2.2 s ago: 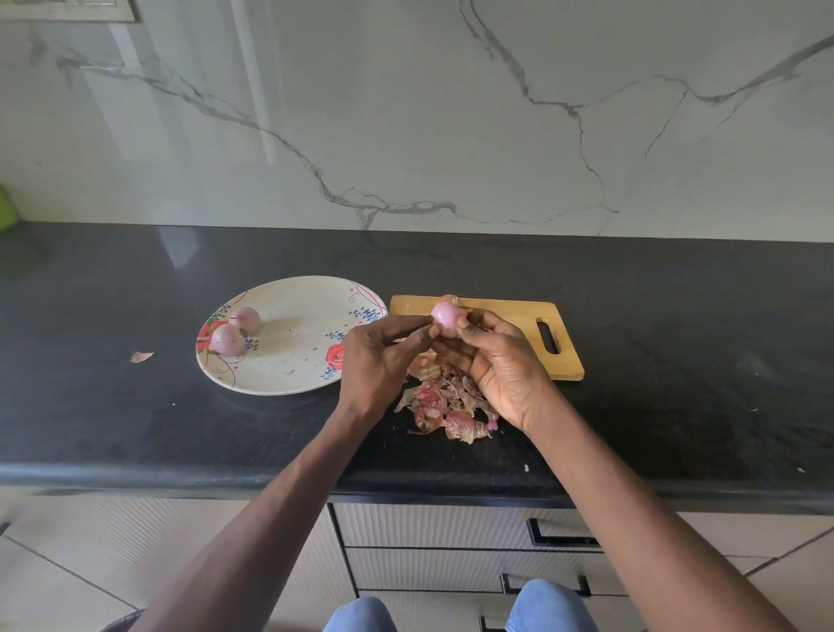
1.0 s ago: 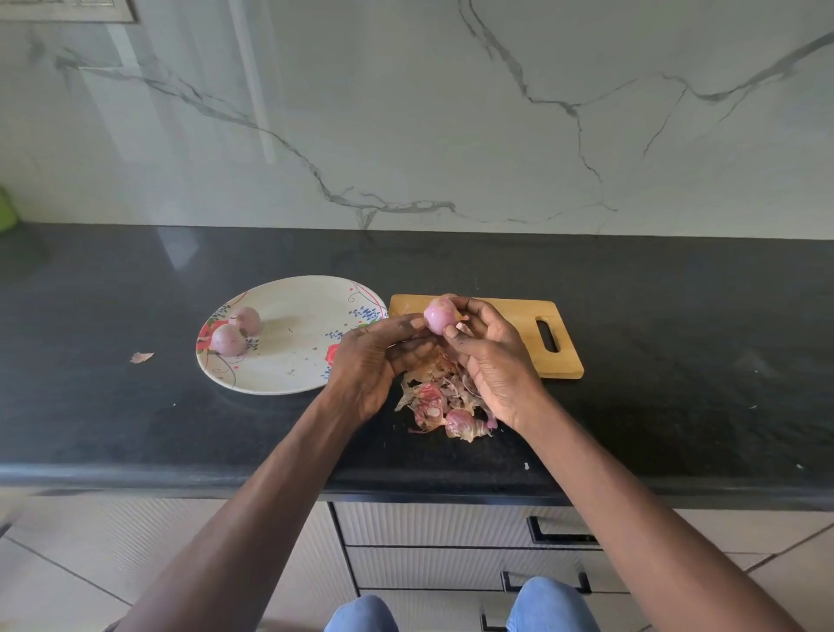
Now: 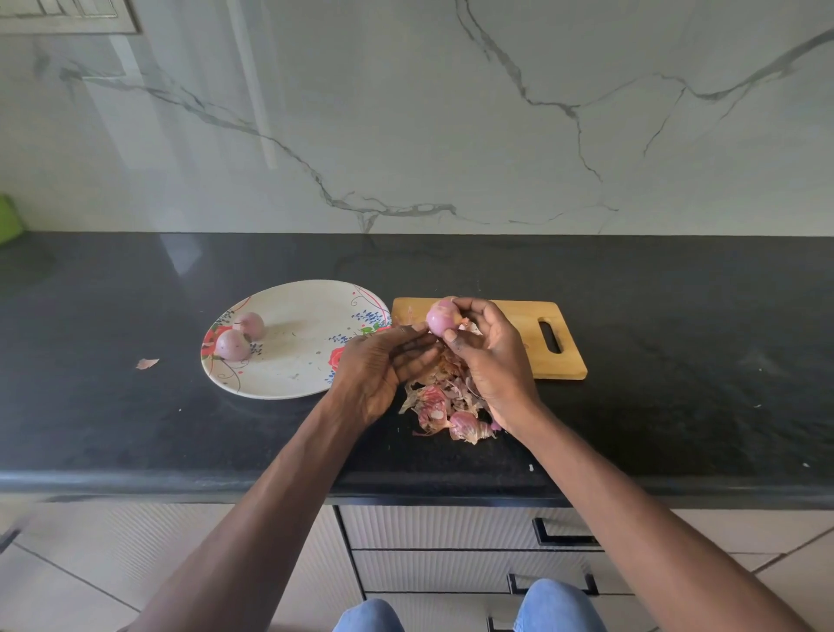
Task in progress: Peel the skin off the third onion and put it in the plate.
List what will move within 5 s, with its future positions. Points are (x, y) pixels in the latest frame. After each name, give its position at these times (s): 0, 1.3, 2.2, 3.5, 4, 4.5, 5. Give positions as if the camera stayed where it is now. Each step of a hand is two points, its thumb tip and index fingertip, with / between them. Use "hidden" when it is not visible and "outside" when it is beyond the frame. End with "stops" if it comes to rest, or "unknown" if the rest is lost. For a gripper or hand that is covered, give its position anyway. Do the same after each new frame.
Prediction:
left hand: (424, 333)/(429, 336) (425, 332)/(430, 338) (427, 329)/(433, 326) (440, 329)/(435, 316) (438, 323)/(436, 305) (439, 329)/(437, 302) (421, 327)/(429, 316)
right hand: (442, 337)/(451, 305) (448, 319)/(448, 311) (443, 326)/(455, 322) (464, 324)/(448, 313) (444, 333)/(449, 299) (440, 338)/(452, 299) (439, 342)/(447, 308)

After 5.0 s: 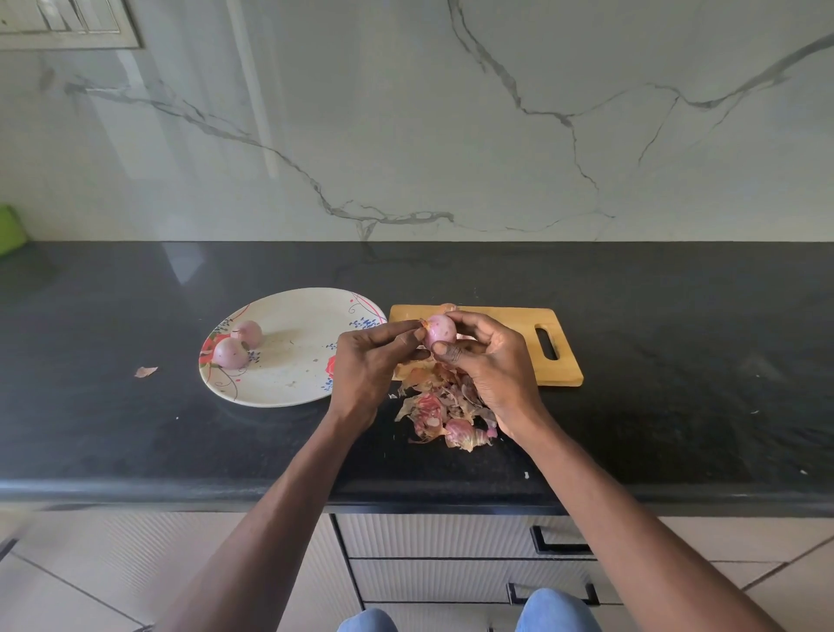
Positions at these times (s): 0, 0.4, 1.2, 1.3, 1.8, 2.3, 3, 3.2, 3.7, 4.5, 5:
right hand: (434, 349)/(443, 315) (431, 352)/(442, 317) (436, 347)/(443, 316) (433, 345)/(443, 314) (426, 345)/(438, 314) (437, 336)/(427, 328) (439, 334)/(432, 333) (432, 339)/(431, 325) (437, 336)/(430, 331) (453, 329)/(440, 326) (445, 334)/(439, 323)

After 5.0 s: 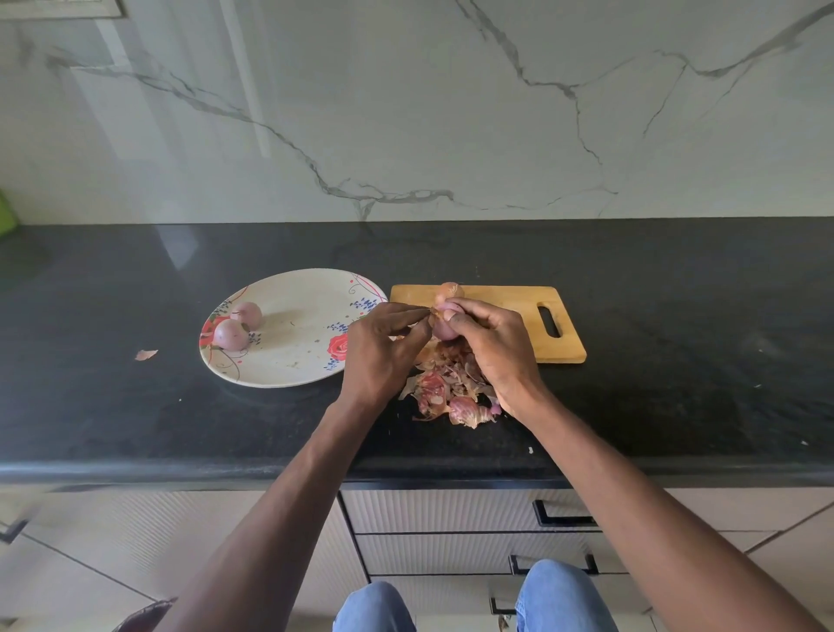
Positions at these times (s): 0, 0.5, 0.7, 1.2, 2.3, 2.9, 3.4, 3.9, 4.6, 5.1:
left hand: (427, 320)/(432, 308) (425, 322)/(428, 313) (426, 321)/(426, 314) (422, 320)/(420, 315) (424, 310)/(426, 306) (420, 308)/(422, 314) (392, 312)/(398, 284) (435, 321)/(434, 305) (431, 319)/(423, 300) (407, 307)/(404, 291)
right hand: (448, 312)/(441, 302) (438, 324)/(433, 303) (438, 325)/(432, 303) (445, 318)/(433, 310) (442, 315)/(437, 309) (449, 309)/(440, 317) (469, 306)/(447, 303) (455, 309)/(440, 302) (445, 319)/(436, 304) (443, 324)/(433, 292)

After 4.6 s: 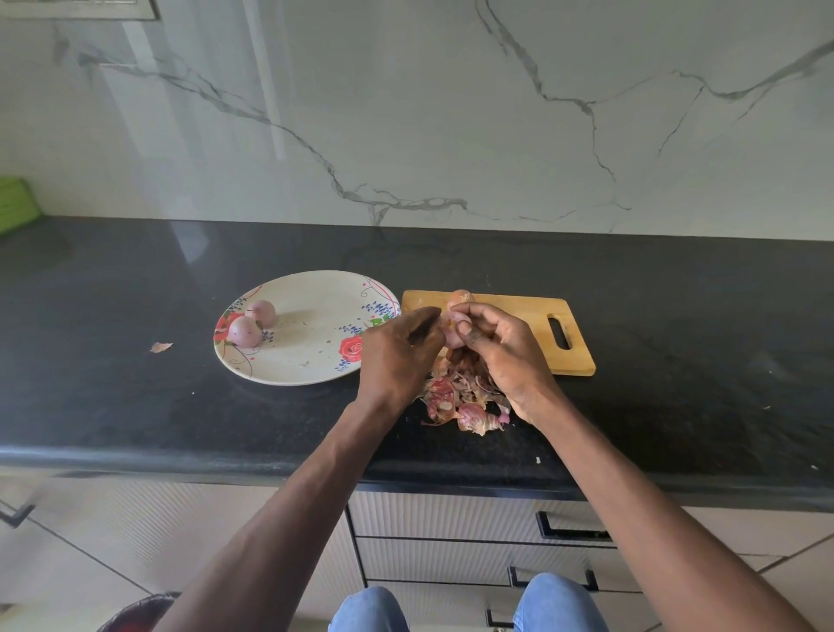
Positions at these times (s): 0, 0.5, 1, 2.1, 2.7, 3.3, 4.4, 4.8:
left hand: (443, 325)/(436, 306) (420, 313)/(418, 297) (422, 318)/(423, 304) (448, 323)/(440, 308) (426, 315)/(428, 308) (428, 316)/(426, 297) (437, 325)/(436, 310) (408, 317)/(416, 303)
right hand: (457, 326)/(449, 311) (455, 331)/(447, 298) (468, 320)/(468, 300) (448, 333)/(459, 311) (460, 331)/(449, 307) (468, 321)/(458, 300) stops

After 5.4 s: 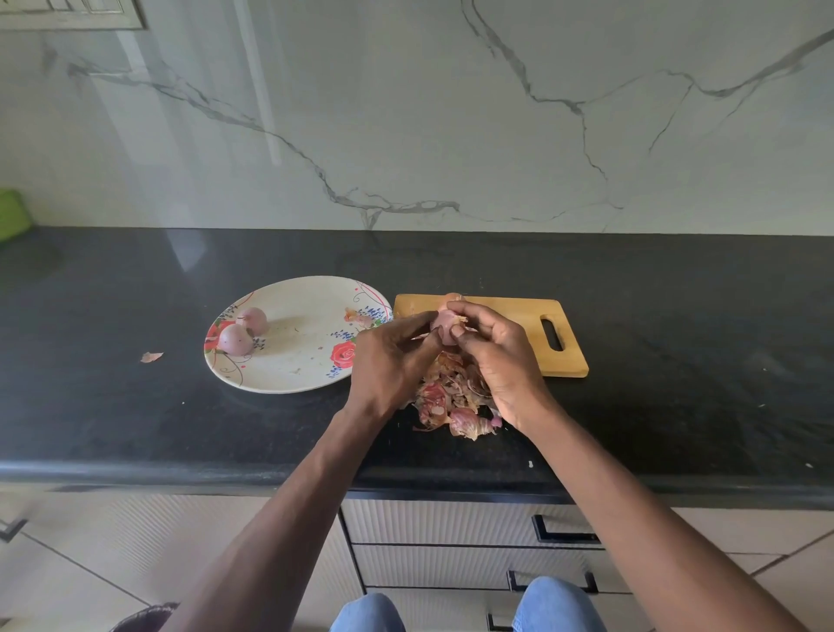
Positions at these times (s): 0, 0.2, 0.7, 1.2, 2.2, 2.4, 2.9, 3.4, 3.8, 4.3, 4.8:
left hand: (444, 328)/(436, 305) (439, 328)/(435, 306) (422, 325)/(420, 310) (422, 320)/(424, 302) (429, 326)/(429, 311) (410, 318)/(409, 302) (430, 325)/(434, 311) (425, 326)/(432, 311) (426, 323)/(432, 310) (427, 331)/(432, 315) (417, 328)/(426, 319)
right hand: (450, 329)/(445, 305) (448, 330)/(446, 303) (452, 331)/(448, 304) (461, 323)/(450, 308) (446, 332)/(444, 310) (447, 330)/(444, 309) (438, 335)/(447, 306) (437, 342)/(442, 310) (438, 329)/(445, 301) (447, 340)/(444, 308) (442, 342)/(435, 316)

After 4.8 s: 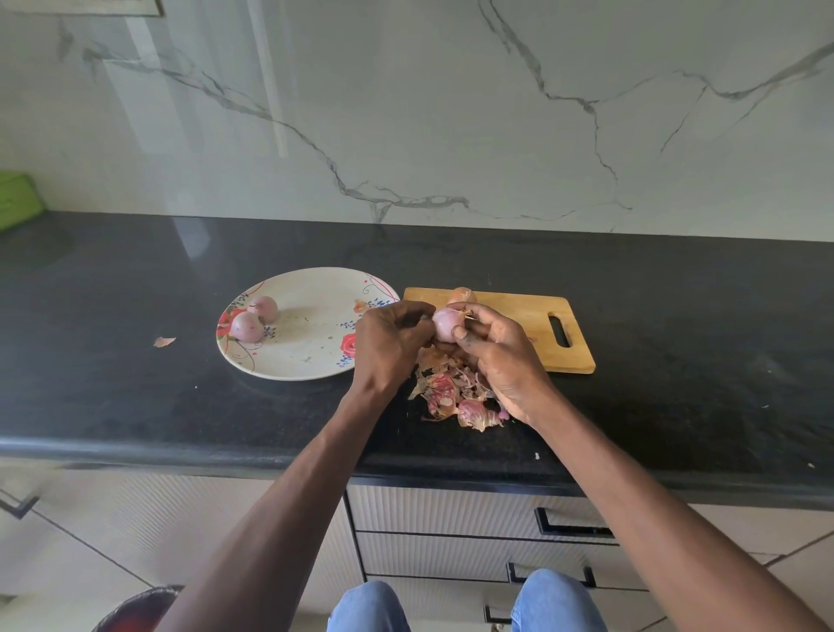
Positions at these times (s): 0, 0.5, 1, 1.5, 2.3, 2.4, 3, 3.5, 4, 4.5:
small red onion: (448, 324) (460, 317) (459, 314) (458, 319) (460, 311) (462, 308) (462, 313) (457, 316) (455, 320) (457, 313)
left hand: (427, 321)/(436, 312) (404, 317)/(413, 308) (443, 317)/(443, 303) (443, 324)/(443, 311) (404, 320)/(411, 299) (405, 324)/(417, 303) (438, 311)/(437, 293) (445, 320)/(442, 302) (438, 322)/(436, 303) (403, 315)/(412, 305)
right hand: (451, 335)/(445, 309) (465, 317)/(458, 302) (461, 327)/(458, 299) (452, 329)/(456, 307) (468, 320)/(455, 301) (472, 317)/(456, 299) (456, 320)/(459, 302) (451, 325)/(461, 295) (451, 328)/(460, 296) (458, 330)/(458, 299)

